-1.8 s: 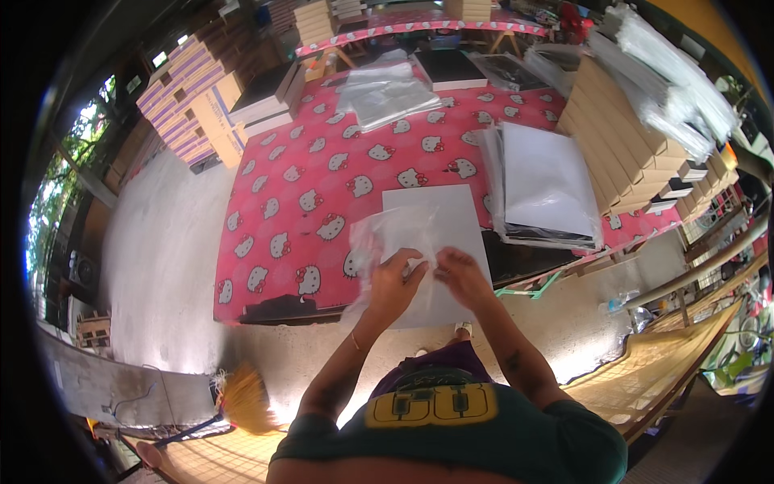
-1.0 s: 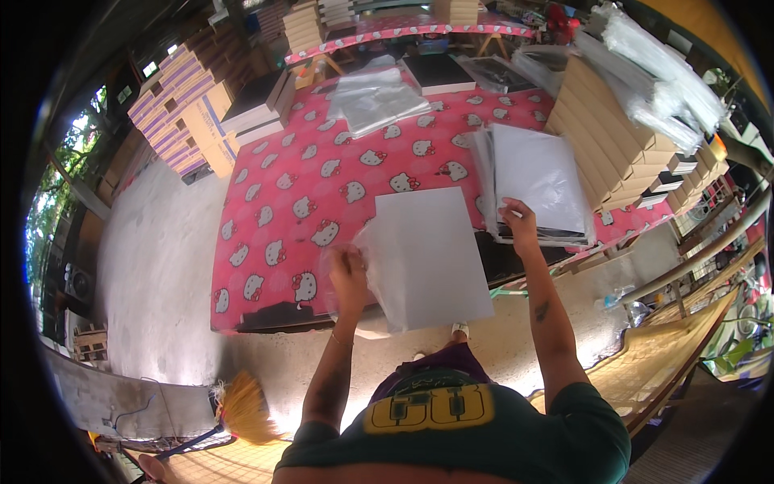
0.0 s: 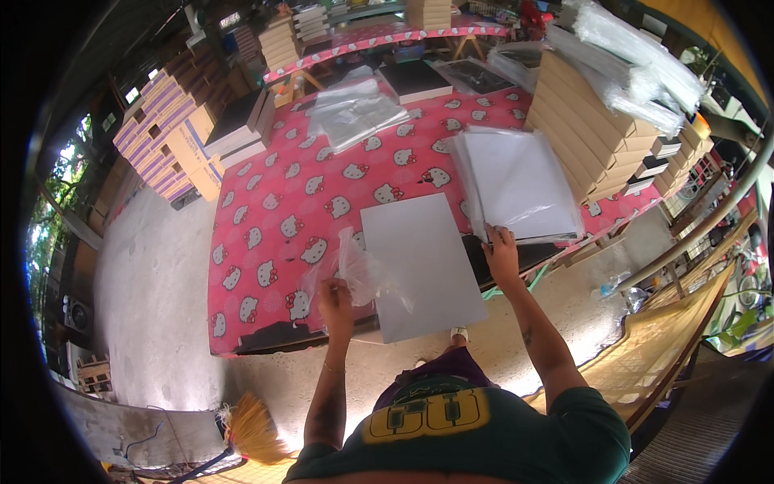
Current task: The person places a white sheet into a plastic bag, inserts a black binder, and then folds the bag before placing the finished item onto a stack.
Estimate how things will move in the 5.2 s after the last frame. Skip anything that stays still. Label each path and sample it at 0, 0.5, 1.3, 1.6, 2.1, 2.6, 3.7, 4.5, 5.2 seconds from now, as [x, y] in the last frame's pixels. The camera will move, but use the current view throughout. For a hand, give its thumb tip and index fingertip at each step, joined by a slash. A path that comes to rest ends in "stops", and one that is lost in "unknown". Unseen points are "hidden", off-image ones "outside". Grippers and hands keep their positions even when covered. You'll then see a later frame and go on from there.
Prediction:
clear plastic bag: [353, 276] [350, 279] [413, 276] [409, 292] [419, 274] [452, 288] [436, 308] [434, 331] [411, 169]
white and black sheet: [421, 265] [421, 265] [421, 265] [421, 265] [421, 265] [421, 265] [421, 265] [421, 265] [411, 166]
left hand: [341, 286]/[339, 284] [391, 277]/[388, 270] [378, 293]/[376, 288] [404, 309]/[405, 293] [358, 277]/[362, 273] [384, 312]/[389, 311] [379, 330]/[388, 326] [384, 338]/[380, 328] [342, 205]/[347, 196]
right hand: [487, 243]/[488, 227] [419, 266]/[413, 262] [463, 262]/[451, 255] [442, 301]/[434, 302] [482, 272]/[477, 262] [497, 241]/[484, 244] [507, 264]/[495, 285] [486, 319]/[489, 308] [489, 178]/[480, 173]

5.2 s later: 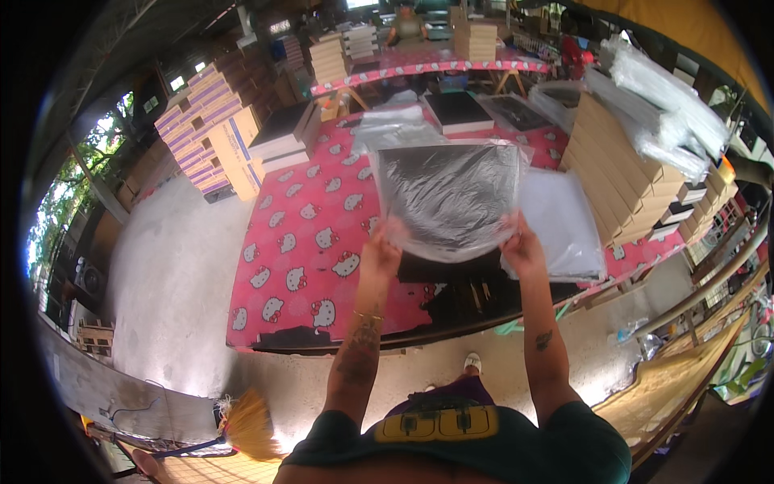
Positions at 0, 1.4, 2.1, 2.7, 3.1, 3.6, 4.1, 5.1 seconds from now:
clear plastic bag: [450, 200] [429, 227] [445, 239] [530, 208] [550, 221] [551, 218] [545, 226] [545, 226]
white and black sheet: [450, 197] [432, 224] [445, 239] [530, 207] [550, 220] [552, 216] [547, 224] [547, 224]
left hand: [382, 225]/[387, 218] [369, 286]/[371, 285] [400, 295]/[398, 292] [478, 255]/[474, 239] [505, 267]/[503, 260] [505, 266]/[500, 260] [493, 237]/[480, 234] [509, 235]/[498, 231]
right hand: [521, 216]/[514, 211] [504, 269]/[501, 264] [491, 277]/[494, 270] [583, 249]/[577, 244] [597, 252]/[593, 251] [594, 271]/[596, 261] [609, 245]/[604, 243] [597, 282]/[594, 284]

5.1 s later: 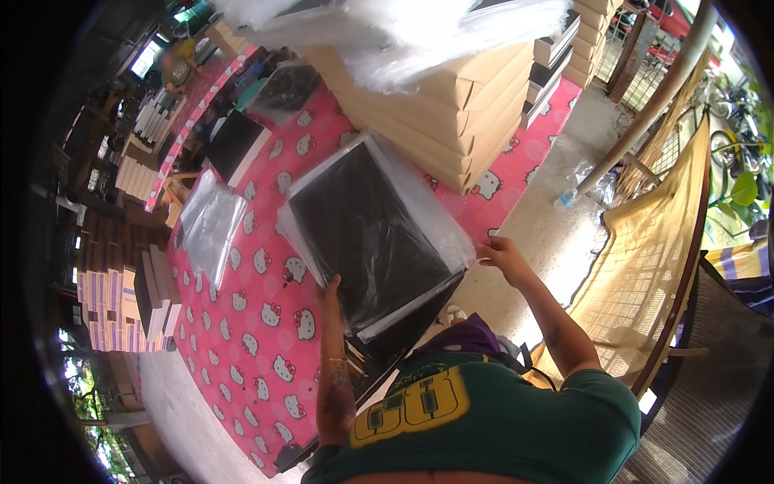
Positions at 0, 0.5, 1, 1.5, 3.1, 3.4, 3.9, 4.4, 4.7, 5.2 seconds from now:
clear plastic bag: [369, 236] [369, 236] [368, 231] [348, 255] hidden hidden hidden hidden hidden hidden
white and black sheet: [368, 236] [368, 236] [366, 233] [345, 257] hidden hidden hidden hidden hidden hidden
stack of plastic-bagged sheets: [375, 238] [375, 237] [376, 227] [359, 247] [274, 299] [288, 299] [277, 300] [282, 300] [280, 298] [286, 289]
left hand: [338, 278]/[330, 271] [335, 275]/[333, 272] [335, 256]/[331, 243] [317, 276]/[316, 264] [87, 304]/[64, 250] [207, 264]/[194, 216] [273, 323]/[211, 251] [274, 323]/[208, 256] [172, 278]/[112, 229] [294, 341]/[266, 310]
right hand: [478, 247]/[477, 248] [482, 247]/[481, 240] [407, 180]/[419, 172] [394, 209]/[407, 196] [285, 309]/[234, 236] [281, 303]/[240, 231] [283, 313]/[234, 232] [266, 313]/[218, 231] [296, 299]/[245, 239] [287, 310]/[242, 250]

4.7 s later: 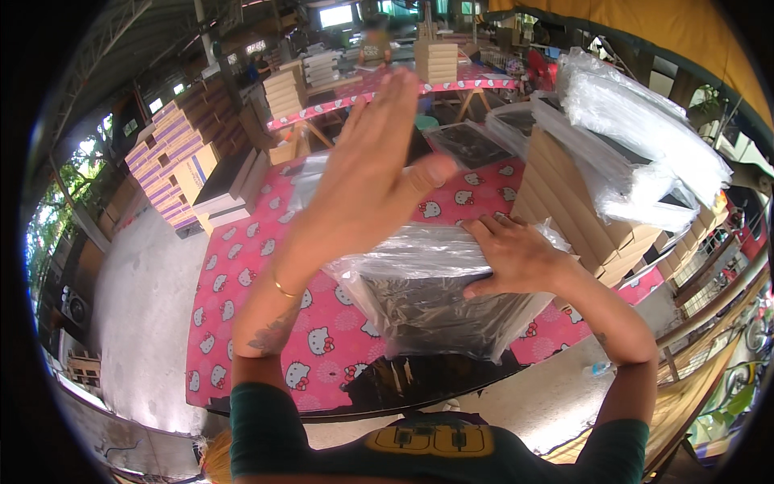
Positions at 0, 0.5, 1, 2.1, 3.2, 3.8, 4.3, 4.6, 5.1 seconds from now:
stack of plastic-bagged sheets: [438, 284] [433, 283] [425, 261] [386, 289] [380, 288] [382, 287] [385, 294] stops
left hand: [457, 199]/[436, 119] [399, 325]/[386, 286] [378, 309]/[360, 272] [378, 227]/[364, 196] [291, 242]/[288, 243] [278, 238]/[277, 229] [366, 212]/[349, 183] [412, 273]/[392, 232] [414, 307]/[401, 259]
right hand: [475, 291]/[475, 227] [470, 293]/[472, 231] [493, 293]/[509, 227] [426, 295]/[418, 235] [427, 295]/[427, 248] [429, 294]/[429, 248] [427, 300]/[431, 256] [429, 304]/[425, 250] [428, 262]/[442, 208]

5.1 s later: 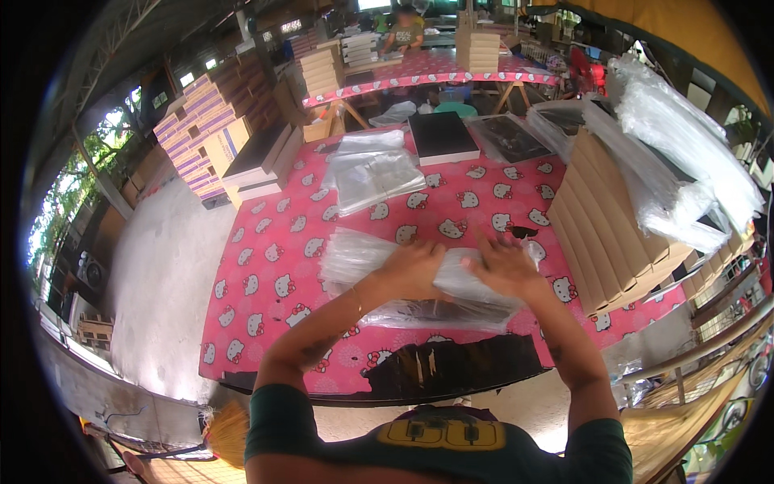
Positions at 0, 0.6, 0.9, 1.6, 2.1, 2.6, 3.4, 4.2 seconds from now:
stack of plastic-bagged sheets: [426, 281] [426, 276] [440, 255] [458, 269] [449, 276] [625, 170] [708, 138] [705, 141]
left hand: [450, 299]/[442, 249] [441, 291]/[426, 249] [394, 291]/[374, 256] [404, 304]/[401, 294] [398, 308]/[396, 301] [478, 136]/[498, 144] [675, 58]/[665, 57] unknown
right hand: [471, 256]/[490, 201] [497, 288]/[515, 268] [412, 259]/[451, 190] [501, 308]/[516, 290] [496, 304]/[504, 296] [741, 218]/[720, 197] [750, 123]/[734, 122] [743, 222]/[736, 226]

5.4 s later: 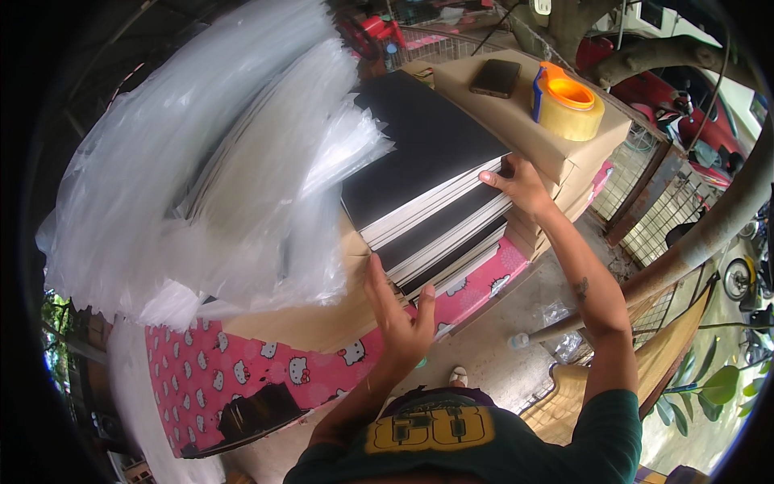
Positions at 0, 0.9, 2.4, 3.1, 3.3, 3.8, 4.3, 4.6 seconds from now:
stack of black boards: [417, 151] [430, 150] [467, 328] [191, 448] [145, 393] [187, 356] [191, 354] [204, 351]
left hand: [425, 288]/[377, 257] [416, 244]/[373, 215] [435, 417]/[429, 380] [243, 457]/[211, 416] [214, 430]/[191, 401] [208, 409]/[198, 393] [198, 393]/[191, 378] [198, 393]/[190, 380]
right hand: [482, 173]/[498, 163] [509, 135]/[509, 138] [597, 321]/[607, 297] [481, 400]/[498, 339] [310, 363]/[319, 302] [219, 376]/[215, 356] [216, 370]/[220, 345] [100, 382]/[90, 325]

